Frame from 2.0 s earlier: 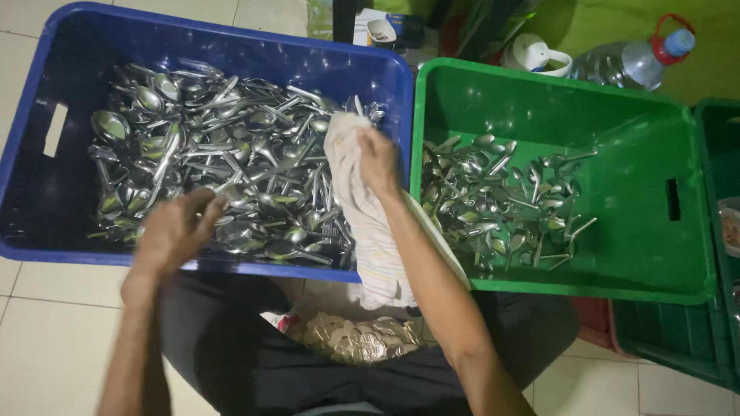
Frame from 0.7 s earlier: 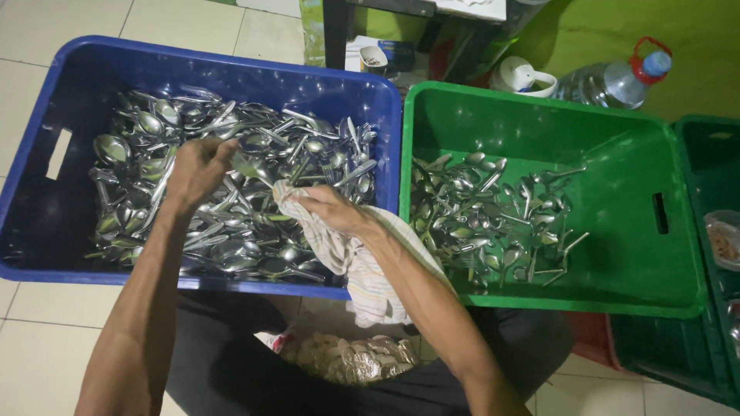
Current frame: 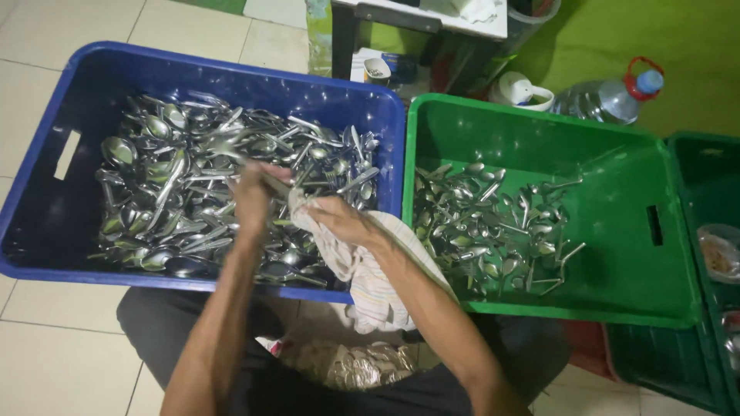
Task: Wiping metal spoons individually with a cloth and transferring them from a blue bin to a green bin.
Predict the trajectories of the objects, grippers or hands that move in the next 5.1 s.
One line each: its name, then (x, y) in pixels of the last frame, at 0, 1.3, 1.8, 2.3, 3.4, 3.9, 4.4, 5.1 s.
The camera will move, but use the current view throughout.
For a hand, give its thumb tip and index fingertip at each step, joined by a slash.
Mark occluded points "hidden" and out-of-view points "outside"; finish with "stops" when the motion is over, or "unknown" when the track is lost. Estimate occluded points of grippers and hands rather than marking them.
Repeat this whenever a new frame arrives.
white striped cloth: (368, 263) (374, 251) (366, 249) (365, 242) (358, 261) (353, 258) (370, 257) (367, 254)
metal fork: (275, 185) hidden (302, 199) (292, 187) hidden hidden (295, 205) (307, 203)
left hand: (251, 166)/(285, 170) (295, 209)/(302, 218) (297, 215)/(299, 206) (299, 216)/(306, 216) (281, 172)/(303, 177) (281, 172)/(292, 171) (303, 217)/(318, 236) (305, 228)/(307, 207)
right hand: (311, 216)/(304, 221) (307, 182)/(293, 174) (324, 154)/(325, 169) (330, 166)/(340, 161) (295, 204)/(293, 208) (294, 204)/(293, 200) (304, 191)/(303, 186) (309, 180)/(314, 178)

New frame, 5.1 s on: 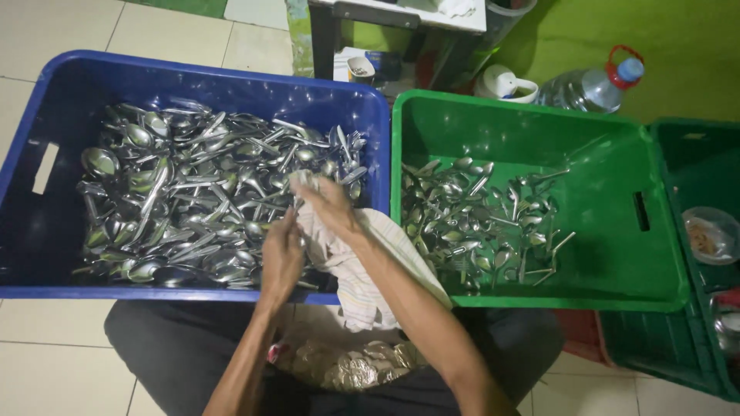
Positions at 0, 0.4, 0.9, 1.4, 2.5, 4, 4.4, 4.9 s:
metal fork: (295, 208) (289, 202) (348, 150) hidden hidden hidden hidden hidden
metal spoon: hidden hidden hidden hidden hidden (299, 186) (302, 203) (304, 196)
left hand: (293, 233)/(295, 212) (285, 196)/(290, 213) (307, 183)/(316, 165) (283, 211)/(289, 213) (257, 148)/(257, 158) (290, 212)/(299, 225) stops
right hand: (296, 185)/(302, 182) (290, 218)/(298, 228) (285, 213)/(297, 211) (316, 187)/(321, 179) (341, 160)/(352, 165) (301, 194)/(296, 188) (314, 175)/(315, 170) (327, 162)/(327, 163)

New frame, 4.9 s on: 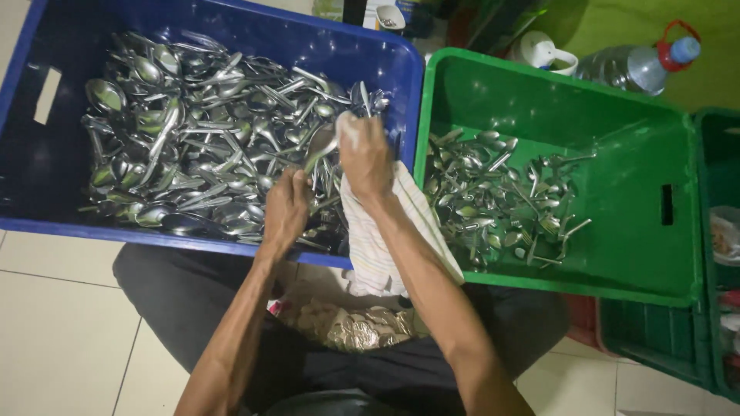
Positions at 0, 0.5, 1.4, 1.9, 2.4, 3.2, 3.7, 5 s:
white striped cloth: (377, 220) (374, 217) (374, 222) (377, 224) (373, 223) (383, 236) (385, 237) (370, 236)
metal spoon: (317, 156) (304, 146) (308, 153) (318, 170) (323, 167) (312, 162) (304, 158) (311, 160)
left hand: (300, 174)/(310, 187) (295, 172)/(304, 178) (297, 173)/(307, 185) (317, 188)/(319, 189) (323, 202)/(321, 188) (289, 124)/(323, 124) (297, 127)/(315, 128) (295, 137)/(311, 148)
right hand: (344, 121)/(343, 122) (352, 127)/(353, 118) (336, 131)/(333, 128) (340, 135)/(337, 135) (330, 149)/(336, 142) (309, 164)/(304, 167) (312, 178)/(315, 180) (311, 176)/(310, 181)

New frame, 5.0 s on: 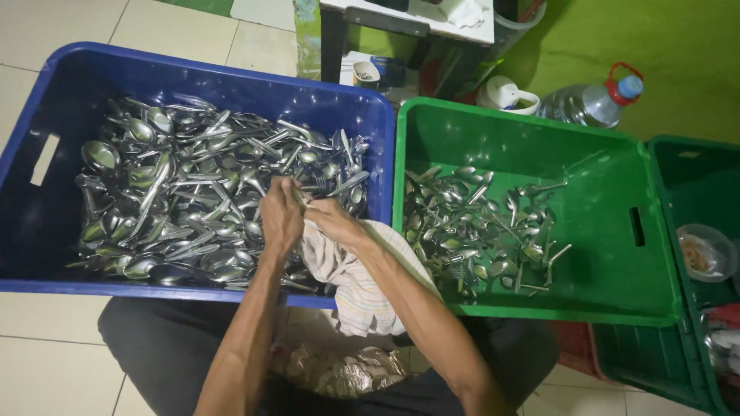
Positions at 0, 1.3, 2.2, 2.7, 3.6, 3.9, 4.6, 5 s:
metal spoon: (301, 199) (324, 211) (291, 204) (291, 201) (268, 192) (279, 200) (307, 202) (293, 202)
left hand: (285, 179)/(301, 188) (324, 219)/(330, 199) (280, 192)/(296, 179) (272, 180)/(292, 176) (252, 182)/(254, 191) (266, 183)/(263, 180) (306, 209)/(311, 198) (294, 213)/(303, 199)
right hand: (302, 214)/(301, 218) (341, 179)/(332, 175) (315, 206)/(303, 210) (295, 229)/(297, 234) (301, 217)/(305, 191) (298, 223)/(308, 209) (314, 191)/(311, 170) (313, 201)/(313, 184)

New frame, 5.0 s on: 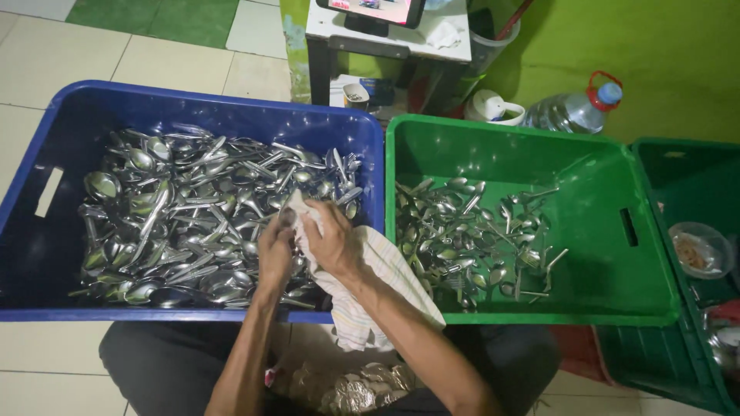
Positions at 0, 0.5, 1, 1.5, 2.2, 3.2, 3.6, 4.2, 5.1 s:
white striped cloth: (361, 280) (367, 282) (373, 284) (360, 280) (359, 275) (351, 261) (352, 273) (353, 276) (354, 280)
metal spoon: (287, 220) (265, 228) hidden hidden hidden hidden hidden hidden hidden
metal spoon: hidden hidden hidden hidden hidden (254, 227) (280, 221) (266, 211) (281, 208)
left hand: (288, 230)/(297, 217) (240, 201)/(248, 196) (367, 213)/(370, 200) (225, 178)/(225, 190) (205, 170)/(200, 163) (217, 216)/(218, 217) (266, 216)/(267, 208) (241, 195)/(243, 194) (276, 202)/(289, 191)
right hand: (307, 217)/(306, 201) (286, 260)/(291, 260) (306, 261)/(311, 247) (297, 248)/(303, 235) (305, 223)/(308, 218) (324, 205)/(321, 192) (297, 225)/(295, 219) (297, 237)/(295, 241) (300, 238)/(304, 227)

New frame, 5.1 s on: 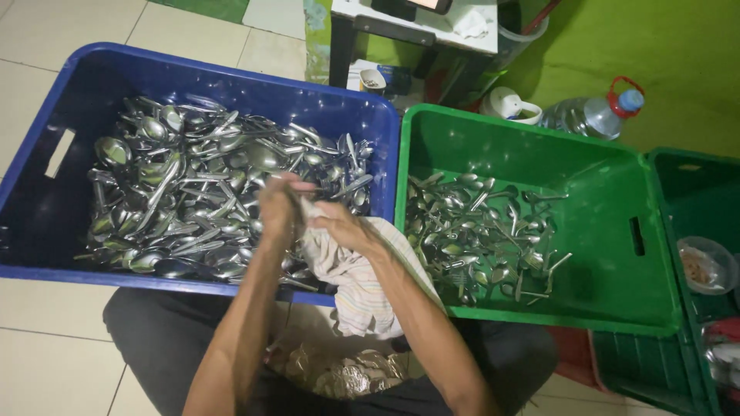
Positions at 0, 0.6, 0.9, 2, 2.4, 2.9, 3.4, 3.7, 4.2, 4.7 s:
metal spoon: (289, 191) (304, 209) (313, 204) (303, 187) (308, 206) (319, 199) (309, 202) (302, 204) (303, 245) (312, 225)
left hand: (284, 183)/(298, 173) (295, 214)/(308, 223) (303, 217)/(316, 229) (295, 214)/(308, 224) (303, 214)/(311, 223) (307, 218)/(315, 223) (293, 213)/(300, 199) (293, 213)/(309, 208) (306, 196)/(297, 191) (285, 184)/(306, 179)
right hand: (306, 222)/(311, 211) (309, 195)/(311, 190) (320, 185)/(328, 186) (303, 204)/(292, 190) (310, 186)/(299, 177) (343, 170)/(337, 168) (302, 209)/(295, 193) (334, 182)/(330, 180) (311, 196)/(324, 206) (317, 188)/(314, 170)

